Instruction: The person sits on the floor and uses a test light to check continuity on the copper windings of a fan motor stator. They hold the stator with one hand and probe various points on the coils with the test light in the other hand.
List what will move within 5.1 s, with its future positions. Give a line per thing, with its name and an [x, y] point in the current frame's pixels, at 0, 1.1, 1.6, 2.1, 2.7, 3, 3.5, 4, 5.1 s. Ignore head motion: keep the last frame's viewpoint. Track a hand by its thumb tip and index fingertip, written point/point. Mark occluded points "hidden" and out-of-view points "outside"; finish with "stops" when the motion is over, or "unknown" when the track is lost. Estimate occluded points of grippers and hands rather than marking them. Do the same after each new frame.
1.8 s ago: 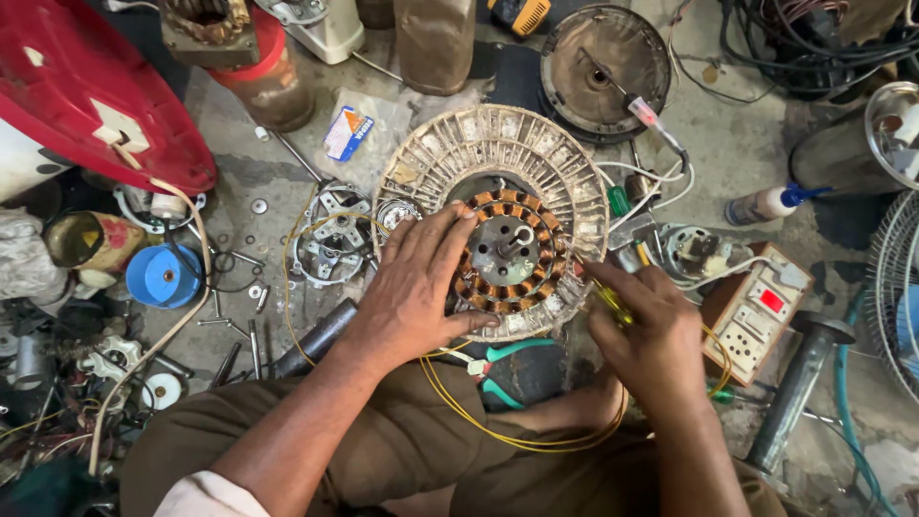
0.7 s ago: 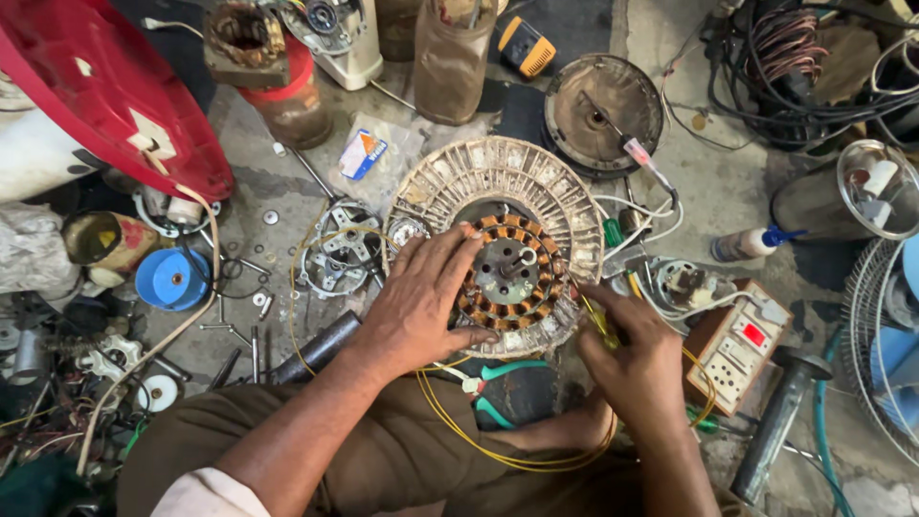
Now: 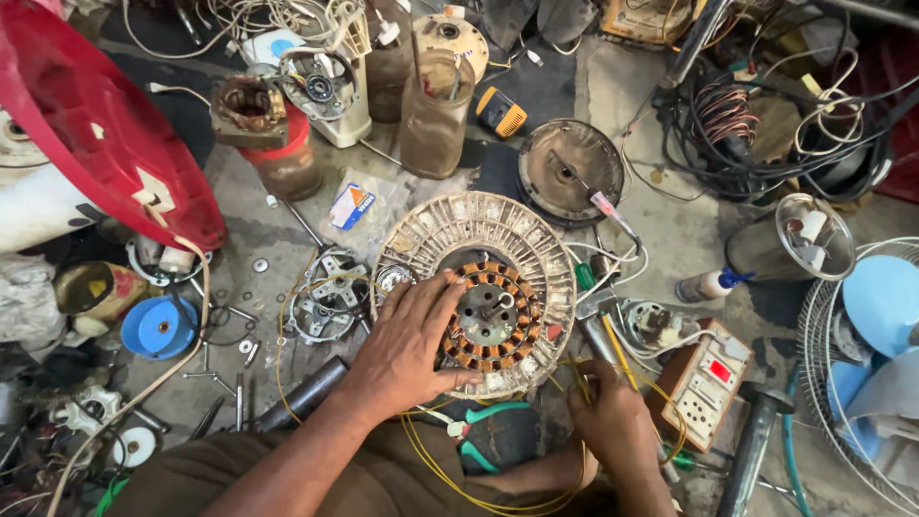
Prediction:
test light with clear red-lit handle: [603, 204] [603, 204] [603, 204] [678, 215] [658, 357] [649, 360] [629, 380] stops
small yellow-handled screwdriver: [582, 385] [556, 403] stops
thin coil of solder wire: hidden hidden [395, 278] [382, 261] hidden hidden hidden hidden hidden
left hand: [477, 382]/[458, 279] [393, 258]/[372, 259] [404, 273]/[388, 269] [366, 248]/[359, 247] [462, 349]/[466, 336] [496, 333]/[496, 319] [503, 319]/[504, 303] stops
right hand: [575, 387]/[588, 369] [633, 344]/[635, 336] [622, 225]/[640, 185] [685, 234]/[680, 229] [673, 379]/[676, 369] [662, 386]/[663, 366] [636, 396]/[645, 378] stops

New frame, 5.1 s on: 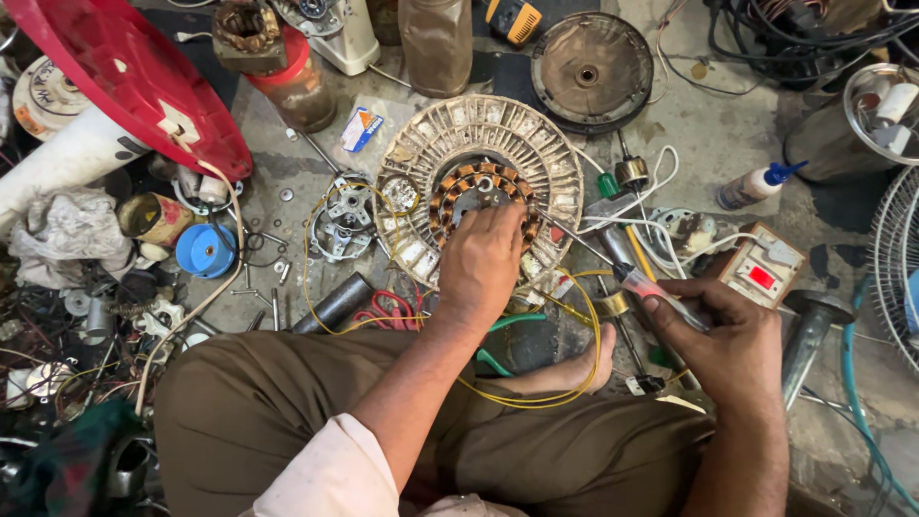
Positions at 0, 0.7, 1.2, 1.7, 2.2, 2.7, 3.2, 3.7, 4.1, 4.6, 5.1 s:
test light with clear red-lit handle: [640, 284] [636, 283] [635, 282] [635, 284] [635, 283] [649, 288] [670, 273] [672, 249] [679, 246] [669, 233] [665, 235]
thin coil of solder wire: hidden hidden hidden hidden hidden [372, 226] [378, 215] [383, 212] [386, 212] stops
left hand: [517, 230]/[517, 207] [512, 233]/[514, 206] [513, 230]/[515, 200] [506, 228]/[518, 196] [505, 225]/[516, 197] [397, 218]/[384, 201] [401, 199]/[387, 184] [405, 196]/[389, 181] [407, 199]/[393, 183] stops
right hand: [653, 303]/[665, 286] [648, 302]/[664, 285] [649, 304]/[664, 285] [648, 306]/[661, 286] [647, 306]/[663, 284] [662, 309]/[680, 285] [683, 297]/[704, 268] [693, 276]/[714, 246] [704, 270]/[726, 233] [690, 259]/[710, 225] [687, 260]/[710, 227]

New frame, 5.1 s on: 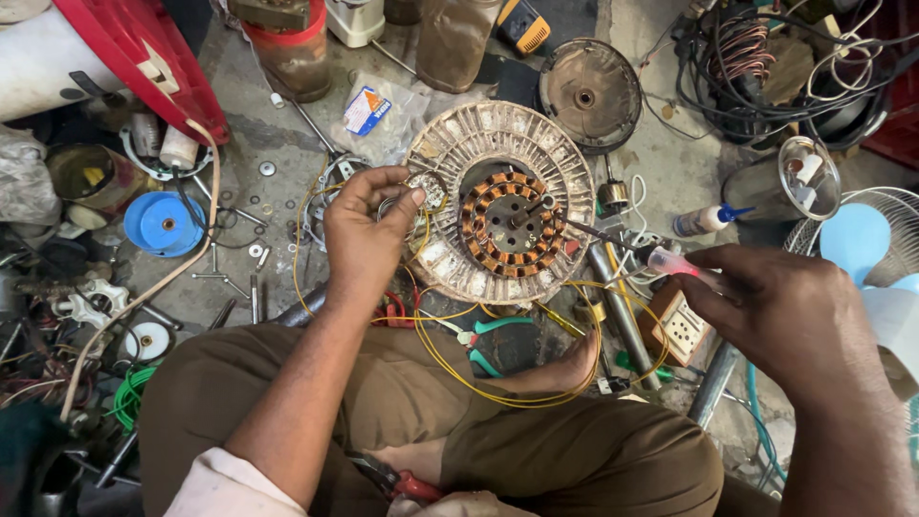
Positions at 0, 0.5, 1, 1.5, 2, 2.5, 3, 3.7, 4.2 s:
test light with clear red-lit handle: [669, 261] [673, 267] [671, 264] [732, 256] [680, 258] [676, 257] [677, 257] [678, 258] [677, 322]
left hand: [421, 195]/[407, 177] [410, 196]/[410, 182] [423, 201]/[426, 188] [411, 205]/[418, 196] [533, 216]/[553, 206] [530, 227]/[542, 220] [539, 231]/[546, 220] [536, 238]/[548, 222] [537, 225]/[537, 209]
right hand: [685, 285]/[704, 259] [700, 298]/[705, 268] [694, 296]/[701, 263] [734, 285]/[742, 263] [674, 294]/[680, 266] [669, 295]/[675, 268] [671, 296]/[677, 268] [673, 295]/[682, 267] [680, 359]/[697, 333]

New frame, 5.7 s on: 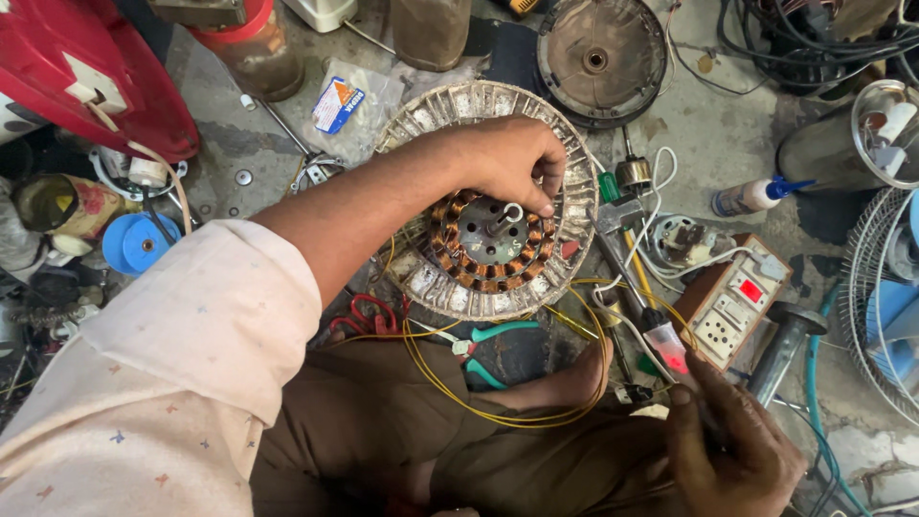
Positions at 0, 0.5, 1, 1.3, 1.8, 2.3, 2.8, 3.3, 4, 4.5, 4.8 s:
test light with clear red-lit handle: [668, 349] [650, 347] [646, 344] [642, 341] [649, 333] [651, 327] [655, 323] stops
left hand: [544, 214]/[544, 192] [546, 214]/[546, 185] [548, 215]/[546, 184] [550, 204]/[550, 179] [526, 164]/[525, 150] [544, 199]/[543, 180] [555, 203]/[556, 191] [545, 210]/[554, 199] stops
right hand: [681, 389]/[698, 360] [670, 384]/[685, 350] [665, 383]/[678, 349] [664, 384]/[674, 348] [674, 382]/[684, 341] [674, 377]/[684, 331] [677, 374]/[687, 321] [679, 372]/[689, 322] [677, 373]/[685, 323] [685, 375]/[698, 328] [686, 373]/[700, 329]

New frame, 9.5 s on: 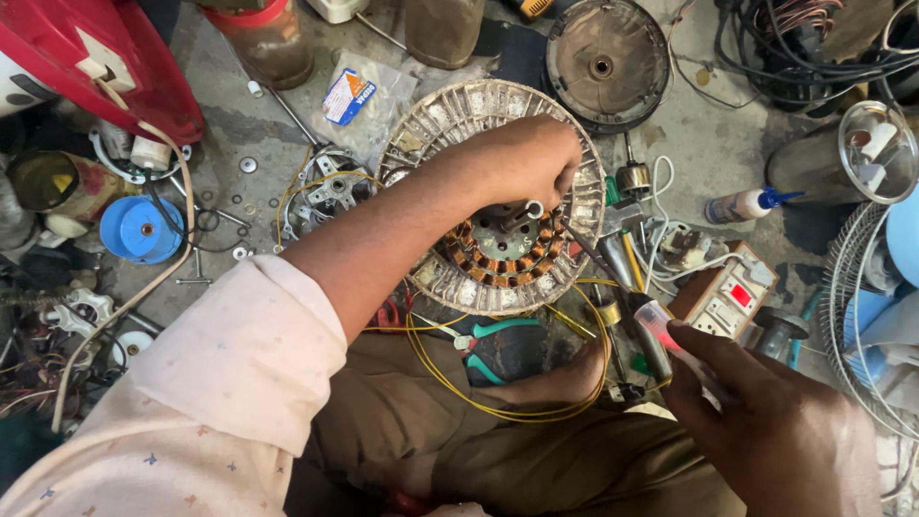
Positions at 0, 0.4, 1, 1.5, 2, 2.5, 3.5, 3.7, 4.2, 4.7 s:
right hand: [677, 373]/[680, 325] [678, 375]/[684, 331] [676, 369]/[682, 331] [681, 372]/[688, 334] [682, 370]/[685, 331] [676, 374]/[676, 325] [671, 371]/[660, 326] [676, 374]/[670, 332] [678, 376]/[676, 321] [680, 368]/[671, 318]

